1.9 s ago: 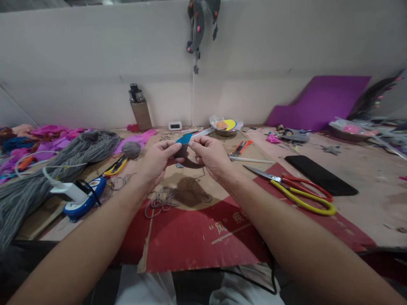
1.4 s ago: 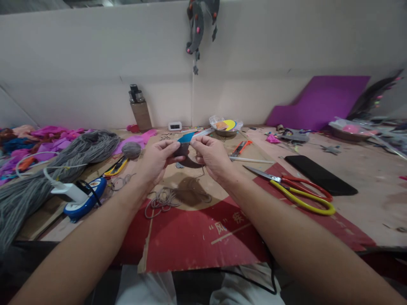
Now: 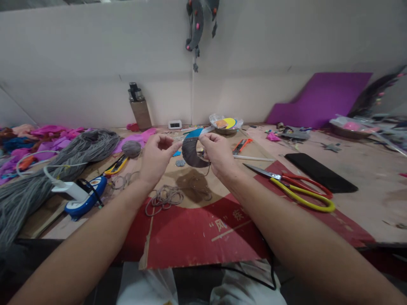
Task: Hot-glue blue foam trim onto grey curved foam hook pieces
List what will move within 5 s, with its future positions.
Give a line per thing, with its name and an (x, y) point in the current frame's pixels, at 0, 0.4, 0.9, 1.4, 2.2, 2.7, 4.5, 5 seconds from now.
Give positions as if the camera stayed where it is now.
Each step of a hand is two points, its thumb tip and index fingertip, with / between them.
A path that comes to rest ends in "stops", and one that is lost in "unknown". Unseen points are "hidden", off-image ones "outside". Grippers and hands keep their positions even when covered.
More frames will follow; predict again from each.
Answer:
grey foam crescent with blue tip: (189, 151) (187, 147) (186, 140) (161, 128) (151, 120) (192, 138) (173, 126) (174, 126)
blue hot glue gun: hidden (223, 158) (223, 158) hidden hidden hidden (217, 155) (222, 142)
left hand: (183, 143)/(177, 144) (188, 142)/(192, 145) (175, 143)/(177, 145) (145, 133)/(147, 132) (135, 127)/(138, 126) (178, 142)/(180, 142) (162, 140)/(159, 140) (163, 141)/(160, 140)
right hand: (198, 135)/(201, 142) (191, 144)/(190, 149) (182, 156)/(177, 149) (184, 150)/(186, 158) (189, 146)/(193, 145) (197, 135)/(197, 138) (214, 158)/(221, 157) (219, 152)/(219, 150)

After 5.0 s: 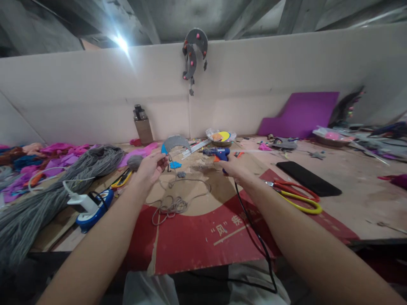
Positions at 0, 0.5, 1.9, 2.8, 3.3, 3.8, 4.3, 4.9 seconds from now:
grey foam crescent with blue tip: (176, 141) (175, 149) (182, 149) (183, 151) (184, 151) (184, 151) (184, 154) (182, 150)
blue hot glue gun: (219, 154) (203, 152) (196, 160) (198, 157) (200, 155) (200, 156) (200, 156) (197, 160)
left hand: (167, 155)/(164, 154) (173, 159)/(171, 159) (179, 159)/(177, 160) (184, 161)/(180, 161) (185, 161)/(181, 162) (184, 162)/(181, 163) (185, 162)/(181, 164) (181, 160)/(178, 161)
right hand: (218, 163)/(217, 161) (203, 163)/(201, 156) (199, 170)/(197, 160) (201, 167)/(199, 159) (203, 166)/(201, 156) (203, 167)/(201, 157) (203, 166)/(201, 155) (200, 169)/(197, 159)

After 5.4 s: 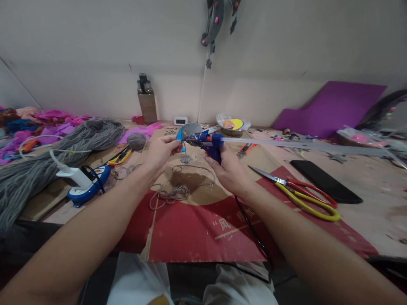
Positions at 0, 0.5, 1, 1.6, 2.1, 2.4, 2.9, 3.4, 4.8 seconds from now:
grey foam crescent with blue tip: (189, 130) (195, 134) (189, 127) (186, 126) (190, 136) (192, 143) (198, 145) (201, 147) (203, 151)
blue hot glue gun: (210, 142) (232, 133) (230, 154) (235, 157) stops
left hand: (184, 142)/(183, 142) (185, 145)/(183, 145) (177, 140)/(175, 140) (177, 138)/(175, 138) (186, 146)/(185, 147) (191, 149)/(191, 150) (195, 152)/(195, 153) (196, 155)/(197, 153) (198, 152)/(196, 153)
right hand: (207, 156)/(205, 144) (218, 145)/(220, 139) (230, 152)/(234, 156) (183, 150)/(188, 144) (193, 141)/(189, 146) (193, 140)/(190, 143) (198, 138)/(198, 140) stops

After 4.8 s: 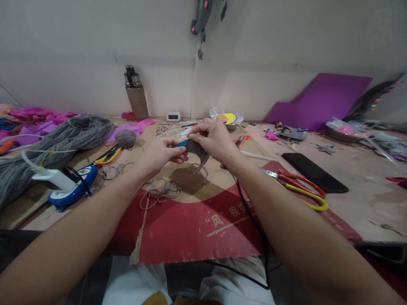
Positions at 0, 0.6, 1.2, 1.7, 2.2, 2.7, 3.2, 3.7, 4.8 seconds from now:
grey foam crescent with blue tip: (194, 147) (196, 151) (195, 150) (194, 154) (188, 151) stops
right hand: (190, 135)/(188, 137) (189, 139)/(193, 143) (190, 138)/(192, 141) (189, 141)/(195, 147) (186, 138)/(189, 145) (184, 140)/(185, 145) (185, 139)/(186, 146) stops

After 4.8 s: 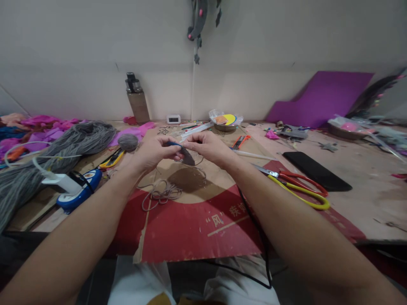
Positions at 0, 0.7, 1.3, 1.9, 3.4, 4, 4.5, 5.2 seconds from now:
grey foam crescent with blue tip: (186, 154) (182, 149) (185, 148) (186, 148) (133, 127) (137, 131) (176, 145) (181, 149)
loose grey yarn strand: (163, 192) (163, 192) (162, 193) (162, 194) (162, 192) (170, 187) (162, 190) (165, 188)
left hand: (184, 148)/(181, 149) (183, 141)/(172, 131) (184, 140)/(183, 145) (186, 141)/(188, 141) (122, 117)/(122, 117) (128, 119)/(128, 122) (172, 136)/(176, 138) (179, 137)/(182, 139)
right hand: (182, 143)/(185, 151) (182, 139)/(185, 144) (183, 140)/(183, 144) (184, 139)/(184, 144) (198, 123)/(198, 131) (200, 139)/(203, 144) (173, 146)/(183, 143) (186, 141)/(188, 145)

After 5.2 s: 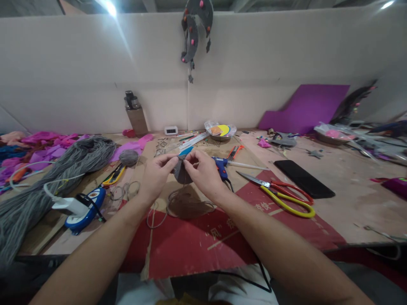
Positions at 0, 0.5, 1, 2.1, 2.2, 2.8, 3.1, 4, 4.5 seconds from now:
grey foam crescent with blue tip: (181, 168) (172, 164) (165, 162) (169, 162) (170, 162) (169, 162) (168, 161) (171, 160) (172, 161)
blue hot glue gun: (221, 165) (219, 164) (217, 164) (211, 131) (208, 138) (204, 149) (203, 152) (196, 158) (196, 158)
left hand: (179, 158)/(182, 158) (170, 154)/(171, 152) (163, 151)/(163, 149) (165, 156)/(164, 157) (165, 155)/(164, 156) (165, 156)/(165, 155) (164, 154)/(163, 155) (171, 155)/(171, 155) (172, 155)/(172, 155)
right hand: (186, 160)/(187, 164) (193, 155)/(196, 160) (219, 172)/(220, 171) (205, 147)/(201, 144) (203, 153)/(198, 151) (200, 160)/(198, 161) (199, 163)/(197, 161) (193, 168)/(192, 161) (193, 168)/(192, 162)

